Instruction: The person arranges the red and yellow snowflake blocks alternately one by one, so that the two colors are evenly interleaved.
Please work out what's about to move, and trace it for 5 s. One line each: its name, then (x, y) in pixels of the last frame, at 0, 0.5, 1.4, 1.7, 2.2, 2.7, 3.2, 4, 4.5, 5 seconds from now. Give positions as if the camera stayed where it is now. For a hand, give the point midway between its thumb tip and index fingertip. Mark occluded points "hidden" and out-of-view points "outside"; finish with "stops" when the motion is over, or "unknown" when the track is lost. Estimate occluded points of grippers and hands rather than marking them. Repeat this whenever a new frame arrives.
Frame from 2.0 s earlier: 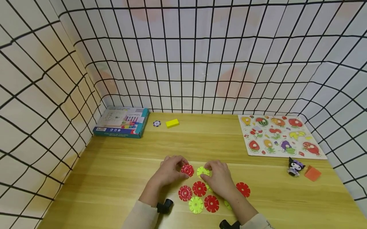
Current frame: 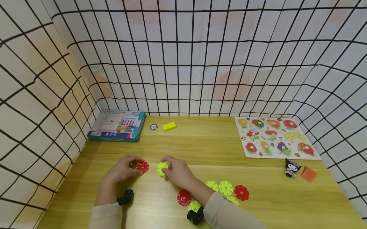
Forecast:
red snowflake block: (184, 198) (184, 198) (184, 198) (184, 198) (186, 196) (185, 196) (184, 187) (176, 167) (171, 166) (167, 168)
left hand: (146, 166) (147, 166) (157, 165) (160, 166) stops
right hand: (164, 166) (160, 164) (172, 169) (181, 187) (185, 196) (185, 194) (185, 184) (178, 163) (175, 163) (174, 165)

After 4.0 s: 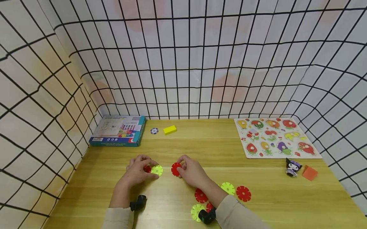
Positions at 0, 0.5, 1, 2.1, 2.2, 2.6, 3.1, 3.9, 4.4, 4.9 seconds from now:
red snowflake block: (177, 169) (172, 169) (169, 171) stops
yellow snowflake block: (197, 212) (197, 212) (197, 212) (197, 212) (197, 212) (199, 214) (197, 208) (182, 167) (182, 170) (181, 171)
left hand: (161, 169) (161, 170) (161, 170) (173, 170) stops
right hand: (179, 165) (177, 165) (175, 168) (199, 210) (199, 211) (201, 214) (200, 204) (185, 164) (185, 167) (185, 169)

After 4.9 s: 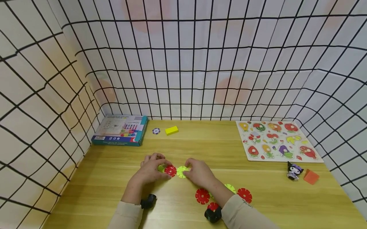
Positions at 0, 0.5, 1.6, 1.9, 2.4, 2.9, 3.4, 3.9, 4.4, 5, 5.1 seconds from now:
red snowflake block: (202, 196) (202, 196) (204, 196) (201, 197) (203, 186) (200, 170) (196, 171) stops
left hand: (174, 170) (179, 171) (188, 172) (187, 172) (188, 172) (188, 171) (188, 171) (187, 171) (188, 172) (203, 173) (204, 174)
right hand: (186, 169) (193, 173) (204, 194) (201, 193) (203, 183) (203, 166) (199, 167) (199, 169) (205, 167) (215, 189) (215, 191)

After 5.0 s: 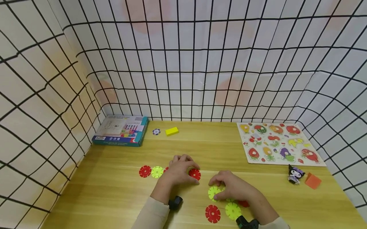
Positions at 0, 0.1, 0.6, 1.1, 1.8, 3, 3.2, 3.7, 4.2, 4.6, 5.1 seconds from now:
yellow snowflake block: (215, 193) (215, 193) (216, 193) (216, 191) (209, 172) (206, 175) (206, 176) (209, 176) stops
left hand: (202, 175) (203, 175) (201, 175) (201, 175) (201, 175) (200, 174) (200, 175) (201, 174) (207, 175) stops
right hand: (214, 191) (214, 193) (216, 193) (215, 186) (211, 167) (210, 172) (210, 172) (212, 185) (216, 209) (212, 216) (211, 216)

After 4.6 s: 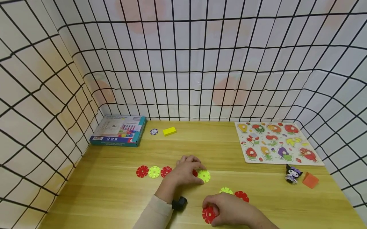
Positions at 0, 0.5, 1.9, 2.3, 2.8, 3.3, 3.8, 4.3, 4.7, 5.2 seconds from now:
red snowflake block: (209, 214) (208, 216) (218, 178) stops
left hand: (207, 175) (207, 175) (207, 176) (207, 176) (208, 175) (217, 176) (222, 176) stops
right hand: (209, 216) (208, 216) (222, 175) (221, 174) (223, 175) (227, 190) (227, 194) (228, 194) (229, 195) (231, 191)

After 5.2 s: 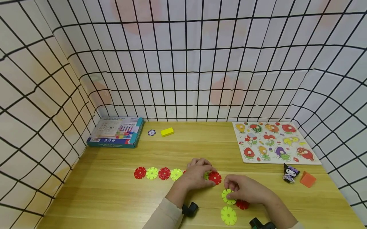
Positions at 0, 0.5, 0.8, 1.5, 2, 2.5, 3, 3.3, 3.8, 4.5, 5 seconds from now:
yellow snowflake block: (228, 197) (230, 178) (229, 179) (226, 179) stops
red snowflake block: (242, 204) (242, 204) (242, 204) (242, 204) (242, 204) (242, 204) (241, 200) (242, 202) (243, 194) (238, 179) (237, 180)
left hand: (219, 177) (218, 177) (219, 177) (217, 178) (216, 178) (226, 178) stops
right hand: (229, 192) (233, 174) (233, 175) (229, 177) (228, 176) (238, 184) (241, 198) (242, 199) (246, 187) (244, 176) (243, 178)

